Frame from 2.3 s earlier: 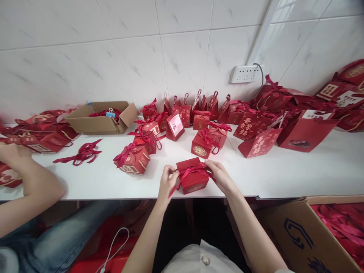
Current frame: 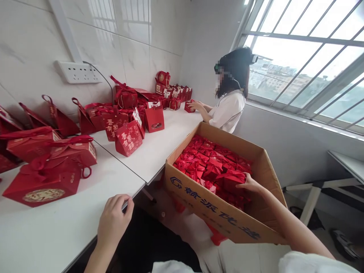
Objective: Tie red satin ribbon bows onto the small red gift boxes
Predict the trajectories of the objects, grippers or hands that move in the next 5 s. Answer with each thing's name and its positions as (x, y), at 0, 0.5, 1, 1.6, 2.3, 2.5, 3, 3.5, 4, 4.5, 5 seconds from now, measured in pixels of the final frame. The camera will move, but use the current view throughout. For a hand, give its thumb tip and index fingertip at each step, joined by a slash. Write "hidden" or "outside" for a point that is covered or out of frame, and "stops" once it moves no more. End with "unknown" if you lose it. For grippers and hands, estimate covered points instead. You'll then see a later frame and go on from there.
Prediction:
small red gift box with satin bow: (206, 184) (224, 182) hidden hidden hidden hidden hidden hidden hidden hidden hidden
left hand: (130, 201)/(131, 201) (133, 199)/(134, 200) (132, 209)/(136, 209) unknown

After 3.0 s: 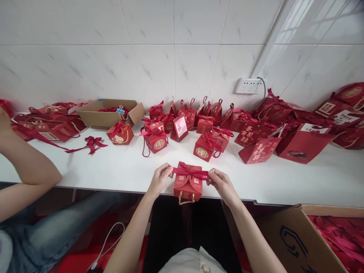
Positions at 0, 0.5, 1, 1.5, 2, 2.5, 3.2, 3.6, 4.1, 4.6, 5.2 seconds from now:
red gift box with gold characters and gold handle: (188, 183) (190, 182) (195, 187) (191, 189) (184, 194) (185, 195) (186, 193) (187, 181) (192, 178) (193, 181) (189, 183)
left hand: (172, 167)/(169, 176) (152, 163)/(150, 171) (133, 160)/(129, 167) (125, 149)/(119, 157) (144, 135)/(138, 147) (190, 130)/(181, 128) (151, 162)/(149, 157) (178, 173)/(173, 174) (182, 179)/(172, 178) (181, 174)/(173, 181) (180, 172)/(175, 178)
right hand: (209, 170)/(210, 179) (236, 160)/(239, 169) (254, 148)/(255, 157) (227, 123)/(230, 134) (212, 116)/(212, 125) (190, 114)/(188, 120) (244, 167)/(248, 172) (194, 174)/(202, 175) (202, 169)/(205, 176) (203, 169)/(208, 179) (203, 173)/(207, 184)

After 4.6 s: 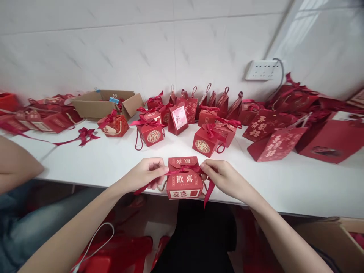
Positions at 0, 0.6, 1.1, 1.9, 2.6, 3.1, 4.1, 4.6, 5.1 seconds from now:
red gift box with gold characters and gold handle: (184, 178) (180, 180) (183, 180) (189, 187) stops
left hand: (170, 169)/(160, 177) (170, 166)/(163, 174) (168, 168)/(162, 177) (176, 177)/(169, 182) (177, 167)/(174, 178) (176, 169)/(166, 188) (175, 178)/(173, 182) (179, 179)/(174, 179) (194, 160)/(194, 161)
right hand: (200, 164)/(206, 177) (198, 168)/(204, 183) (204, 173)/(208, 186) (191, 170)/(189, 177) (190, 171)/(192, 172) (189, 172)/(193, 169) (189, 171)/(193, 170) (188, 167)/(188, 168) (187, 170)/(184, 173)

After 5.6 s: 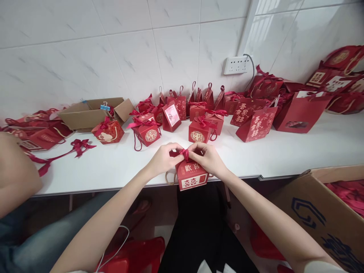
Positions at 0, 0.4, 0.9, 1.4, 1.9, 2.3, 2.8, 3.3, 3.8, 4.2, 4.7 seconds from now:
left hand: (184, 156)/(184, 156) (186, 151)/(186, 160) (183, 153)/(185, 162) (183, 154)/(188, 163) (177, 165)/(179, 165) (178, 167)/(180, 170) (186, 166)/(185, 168) (184, 167)/(185, 171) (181, 166)/(181, 168) (179, 167)/(181, 170) (179, 165)/(179, 170)
right hand: (187, 153)/(188, 156) (188, 151)/(188, 154) (197, 155)/(194, 156) (193, 158)/(193, 162) (202, 158)/(199, 163) (203, 152)/(204, 154) (180, 153)/(183, 157) (199, 165)/(202, 170) (202, 161)/(200, 164) (207, 157)/(205, 161) (212, 151)/(211, 153)

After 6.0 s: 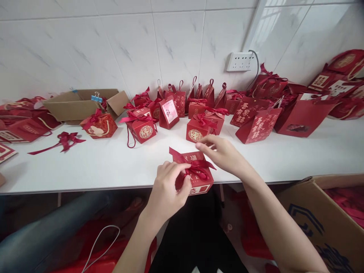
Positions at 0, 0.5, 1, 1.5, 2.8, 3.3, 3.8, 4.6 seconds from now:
left hand: (185, 176)/(192, 168) (187, 175)/(194, 164) (188, 174)/(193, 160) (188, 170)/(193, 159) (189, 178)/(190, 156) (177, 170)/(178, 167) (174, 166)/(174, 165) (178, 170)/(180, 168)
right hand: (195, 145)/(195, 149) (200, 143)/(205, 150) (204, 159)/(215, 175) (206, 167)/(204, 172) (206, 181)/(201, 169) (210, 176)/(204, 170) (208, 154)/(209, 165) (205, 144)/(204, 146)

